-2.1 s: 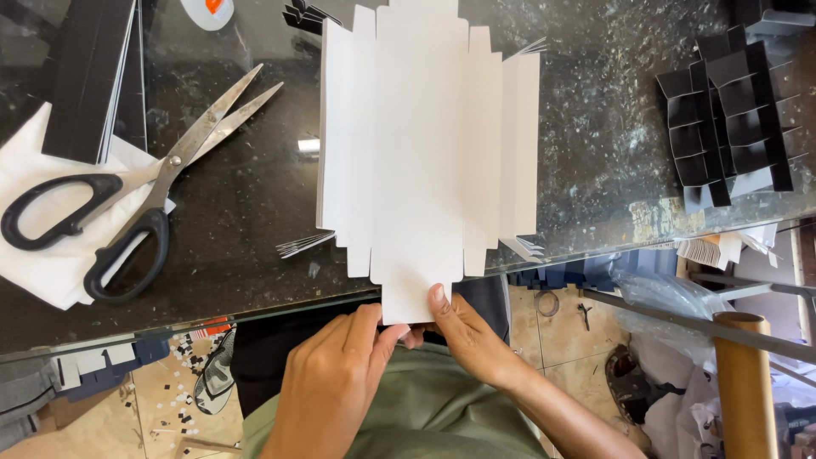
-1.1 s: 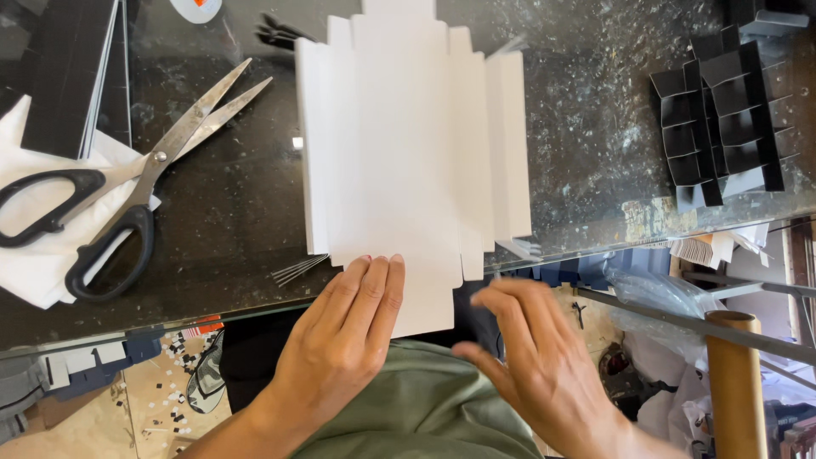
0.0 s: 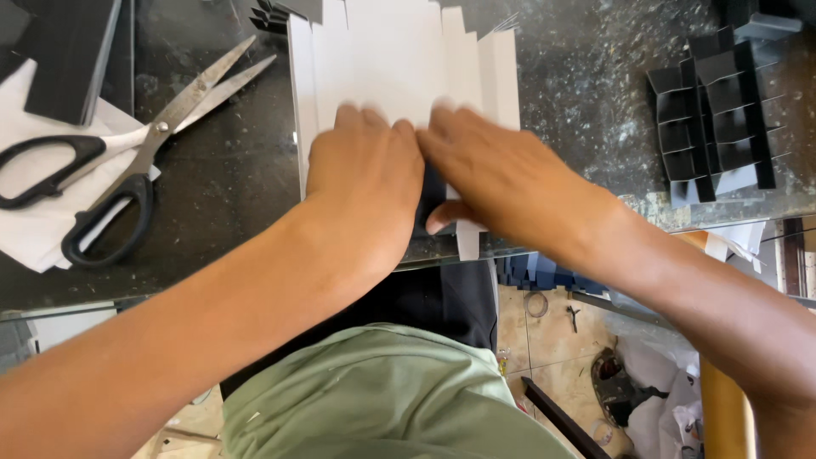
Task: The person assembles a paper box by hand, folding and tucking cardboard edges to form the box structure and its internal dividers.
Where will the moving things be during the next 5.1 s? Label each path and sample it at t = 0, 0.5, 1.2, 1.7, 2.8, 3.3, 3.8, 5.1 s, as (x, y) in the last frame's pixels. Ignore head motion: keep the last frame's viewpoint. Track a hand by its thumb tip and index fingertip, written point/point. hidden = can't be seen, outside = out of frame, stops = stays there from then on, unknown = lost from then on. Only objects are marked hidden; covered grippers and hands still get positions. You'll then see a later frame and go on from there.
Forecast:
stack of white cardboard box blanks: (402, 102) (404, 106) (424, 110) (424, 125) (420, 112) (421, 121) (415, 125) (435, 114)
left hand: (400, 207)/(391, 163) (383, 215)/(386, 178) (403, 243)/(408, 241) (398, 244)/(404, 232) (389, 245)/(403, 243) (374, 218)/(396, 207) (376, 216)/(392, 228) (363, 192)/(382, 187)
right hand: (439, 235)/(434, 166) (434, 229)/(443, 163) (455, 256)/(441, 237) (448, 250)/(439, 222) (462, 249)/(432, 237) (434, 225)/(433, 200) (445, 214)/(444, 233) (441, 269)/(429, 259)

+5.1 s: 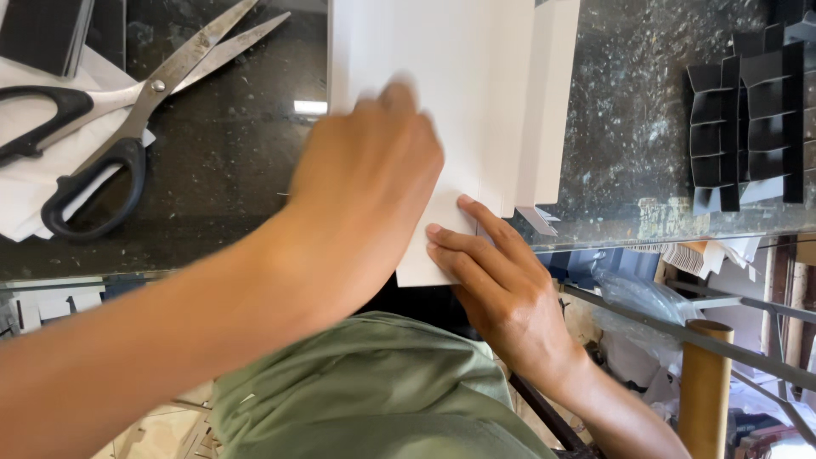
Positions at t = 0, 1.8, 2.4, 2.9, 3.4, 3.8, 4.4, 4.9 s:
stack of white cardboard box blanks: (453, 96) (450, 105) (445, 126) (438, 52) (470, 108) (455, 110) (460, 110) (462, 89)
left hand: (367, 174)/(388, 170) (431, 326)/(472, 294) (306, 226)/(326, 193) (268, 172)/(285, 151) (395, 234)/(420, 207) (409, 229)/(422, 213) (422, 167)/(427, 90) (413, 207)/(425, 222)
right hand: (446, 265)/(434, 252) (541, 85)/outside (354, 57)/(337, 66) (462, 273)/(458, 173) (495, 258)/(451, 216) (490, 243)/(461, 221) (462, 199)/(486, 107) (467, 232)/(460, 218)

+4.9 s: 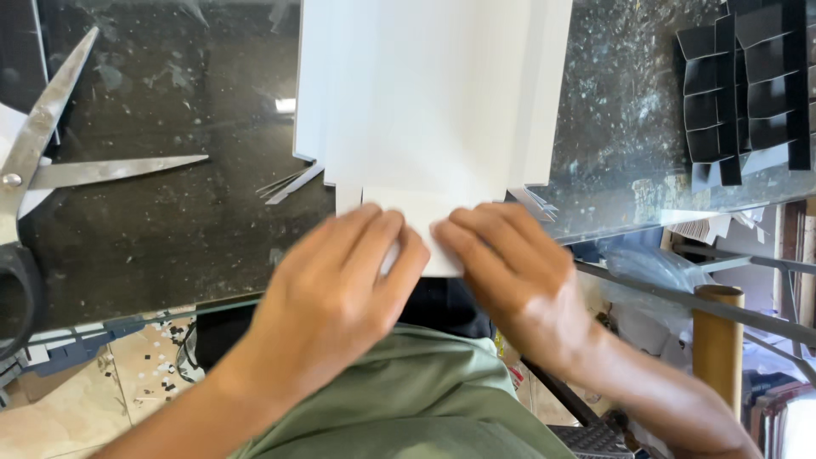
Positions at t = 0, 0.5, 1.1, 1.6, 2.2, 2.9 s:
stack of white cardboard box blanks: (431, 89) (425, 88) (425, 68) (419, 97) (405, 81) (413, 98)
left hand: (392, 223)/(405, 238) (374, 223)/(410, 203) (383, 196)/(412, 147) (381, 238)/(401, 242) (343, 200)/(386, 211) (410, 221)/(417, 206)
right hand: (451, 245)/(443, 229) (460, 232)/(428, 222) (445, 218)/(434, 161) (456, 245)/(435, 233) (434, 200)/(441, 182) (447, 249)/(440, 213)

